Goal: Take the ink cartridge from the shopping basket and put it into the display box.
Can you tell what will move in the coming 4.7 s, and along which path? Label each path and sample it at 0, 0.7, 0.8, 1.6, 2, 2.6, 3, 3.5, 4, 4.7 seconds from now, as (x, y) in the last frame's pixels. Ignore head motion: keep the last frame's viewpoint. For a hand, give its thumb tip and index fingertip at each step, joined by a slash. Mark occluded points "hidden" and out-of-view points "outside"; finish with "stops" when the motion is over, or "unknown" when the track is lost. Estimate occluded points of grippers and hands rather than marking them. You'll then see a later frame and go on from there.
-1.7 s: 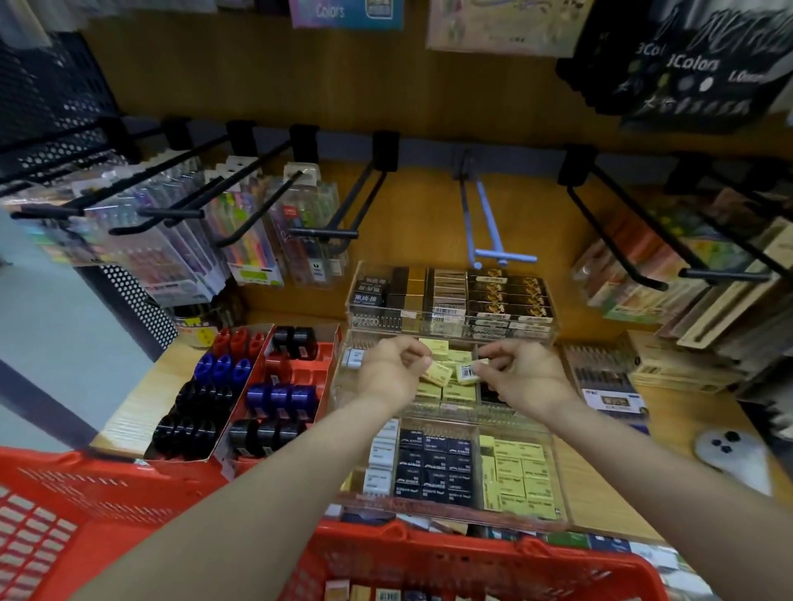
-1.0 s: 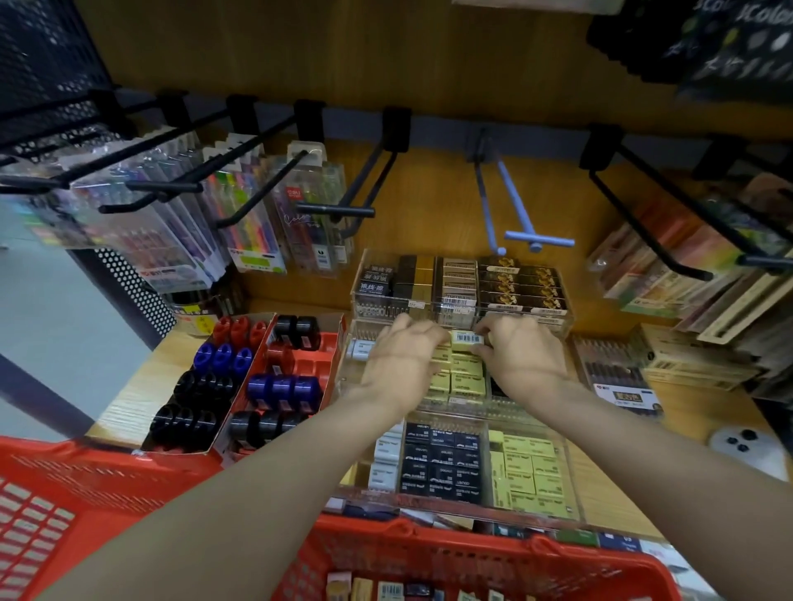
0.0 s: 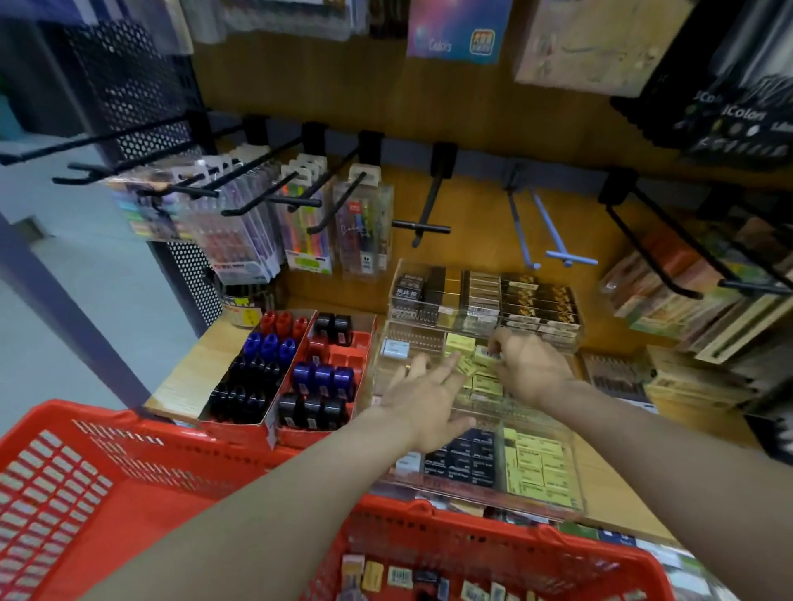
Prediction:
yellow eraser box: (486, 354) (491, 348) (489, 347) (500, 431) (480, 448) (486, 356) (487, 353) (486, 347) stops
left hand: (475, 418)/(469, 367) (474, 403)/(469, 356) (471, 405)/(469, 356) (474, 422)/(478, 400) (463, 444)/(464, 430) (388, 455)/(407, 385) (399, 441)/(430, 371) (409, 442)/(430, 373) (435, 560)/(457, 533) outside
right hand: (497, 361)/(491, 340) (487, 358)/(493, 336) (491, 353)/(490, 330) (512, 447)/(504, 421) (475, 475)/(464, 433) (487, 360)/(492, 355) (515, 372)/(502, 343) (466, 370)/(464, 351) (517, 533)/(499, 526) outside

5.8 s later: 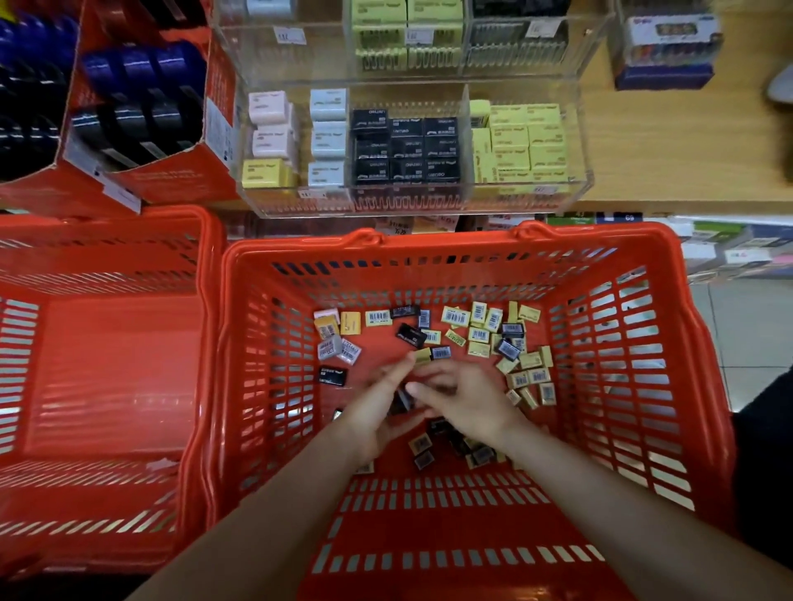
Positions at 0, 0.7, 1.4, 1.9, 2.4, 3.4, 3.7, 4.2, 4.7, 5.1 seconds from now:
black eraser box: (410, 335) (410, 335) (408, 333) (574, 17) outside hidden hidden hidden hidden hidden
bunch of black eraser boxes: (403, 399) (390, 389) (348, 335) (337, 129) (323, 3) (363, 24) (354, 41) outside outside outside
black eraser box: hidden hidden hidden hidden hidden (445, 5) outside outside hidden hidden
left hand: (419, 358)/(421, 369) (381, 358)/(392, 359) (374, 338)/(372, 318) (419, 82)/(416, 76) outside outside (404, 13)/outside outside outside outside
right hand: (413, 383)/(413, 378) (387, 395)/(392, 376) (407, 343)/(410, 325) (542, 161)/outside outside outside outside outside outside outside

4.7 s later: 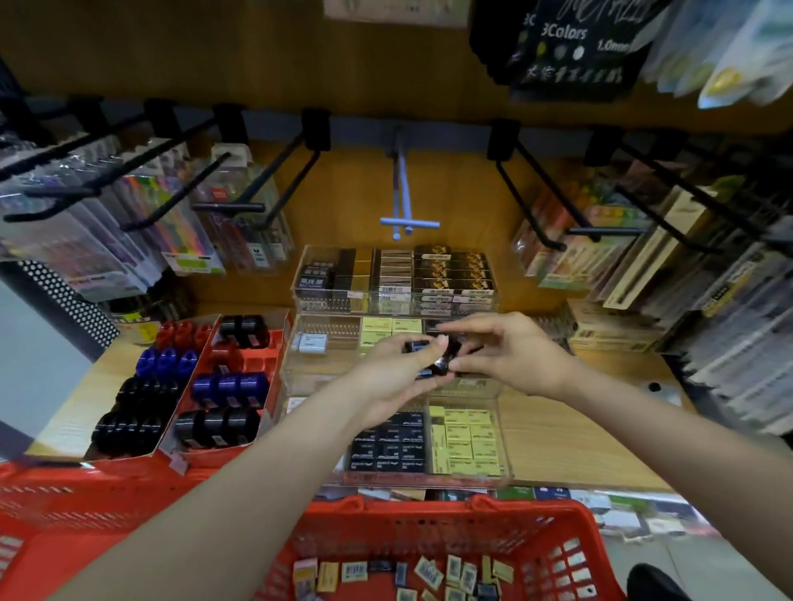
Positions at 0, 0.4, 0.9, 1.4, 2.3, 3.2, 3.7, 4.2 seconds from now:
bunch of black eraser boxes: (430, 356) (436, 337) (444, 349) (444, 336) (441, 336) hidden hidden hidden
black eraser box: (449, 351) (486, 338) (484, 342) (477, 336) (471, 334) hidden hidden hidden
left hand: (445, 342)/(443, 345) (440, 346)/(439, 317) (445, 368)/(444, 329) (433, 340)/(433, 336) outside outside outside/(407, 600) outside/(381, 555)
right hand: (449, 367)/(432, 328) (489, 343)/(497, 329) (487, 352)/(487, 327) (480, 342)/(484, 319) (497, 588)/(483, 584) outside outside/(479, 554) outside/(458, 579)

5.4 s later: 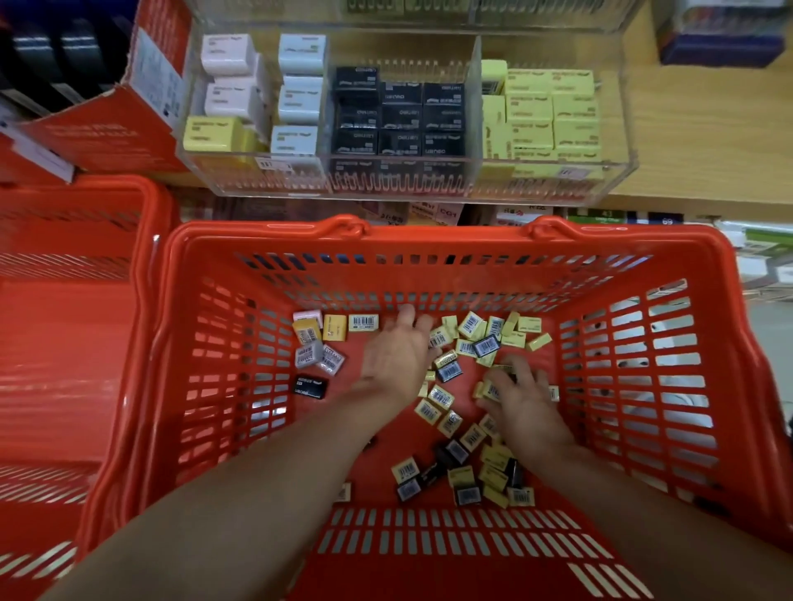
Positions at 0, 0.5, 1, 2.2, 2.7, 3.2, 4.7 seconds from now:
yellow eraser box: hidden (389, 303) hidden hidden hidden outside hidden
handful of small yellow eraser boxes: hidden (497, 345) hidden hidden hidden outside outside
left hand: (436, 337)/(426, 320) (420, 322)/(409, 304) unknown
right hand: (480, 395)/(484, 369) (483, 325)/(466, 322) unknown

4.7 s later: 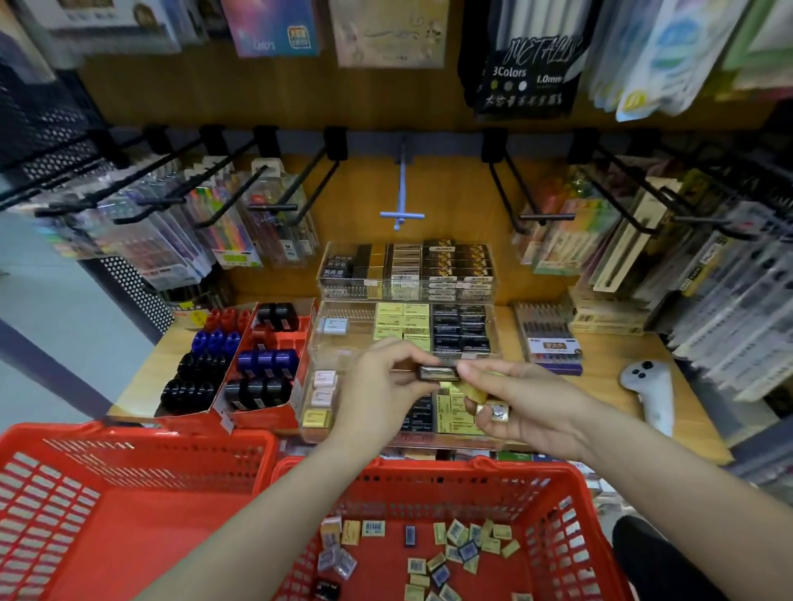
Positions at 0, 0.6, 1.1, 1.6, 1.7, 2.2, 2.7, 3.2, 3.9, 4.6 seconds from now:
handful of small yellow eraser boxes: (484, 401) (512, 369) (533, 356) (557, 353) (551, 354) (533, 358) (477, 451) (459, 445) (486, 442) (455, 427)
black eraser box: (437, 373) (473, 353) (484, 342) (465, 326) (469, 317) (458, 318) hidden hidden hidden hidden
small yellow eraser box: hidden hidden hidden hidden hidden (495, 362) (390, 411) (397, 432) (430, 437) (395, 418)
left hand: (439, 385)/(442, 361) (461, 347)/(465, 349) (480, 356)/(485, 331) (475, 332)/(468, 309) (473, 331)/(471, 305) (506, 369)/(509, 364) (388, 410)/(409, 399) (398, 432)/(415, 411) (438, 442)/(447, 430) (394, 416)/(399, 397)
right hand: (453, 375)/(445, 368) (483, 364)/(477, 356) (500, 355)/(497, 344) (522, 366)/(527, 342) (519, 366)/(523, 342) (490, 386)/(494, 340) (453, 443)/(440, 399) (429, 435)/(416, 415) (461, 445)/(448, 409) (438, 434)/(428, 391)

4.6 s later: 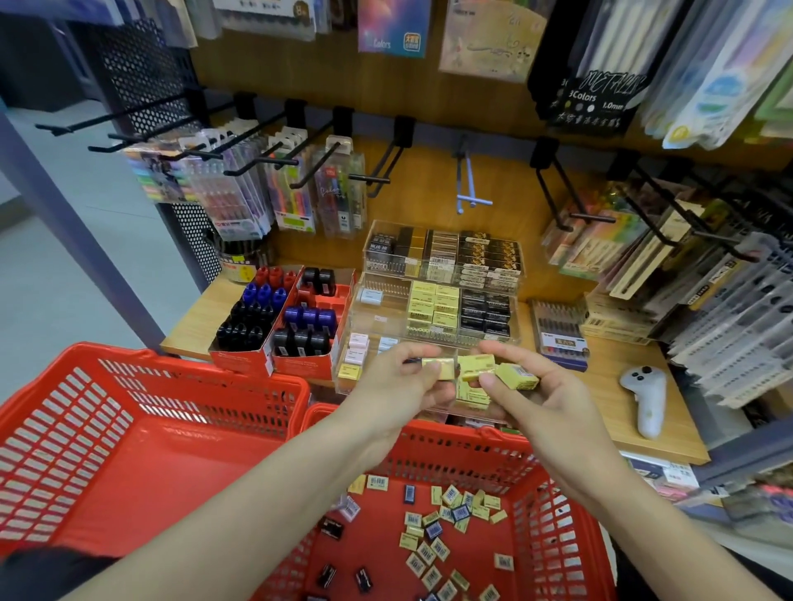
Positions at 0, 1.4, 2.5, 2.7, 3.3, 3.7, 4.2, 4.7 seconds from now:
handful of small yellow eraser boxes: (496, 374) (512, 383) (537, 380) (536, 365) (503, 368) (499, 362) stops
small yellow eraser box: (439, 368) (464, 370) (478, 369) (481, 364) (480, 361) (483, 367) (479, 361) (477, 360)
left hand: (438, 366)/(443, 352) (480, 372)/(458, 364) (477, 363)/(475, 354) (485, 366)/(476, 355) (485, 368)/(478, 354) (493, 373)/(490, 356) (481, 363)/(479, 350) (479, 367)/(468, 353)
right hand: (481, 378)/(476, 344) (503, 389)/(496, 369) (534, 341)/(524, 364) (534, 361)/(524, 367) (498, 374)/(503, 357) (492, 358)/(504, 359) (490, 368)/(501, 360) (520, 364)/(523, 350)

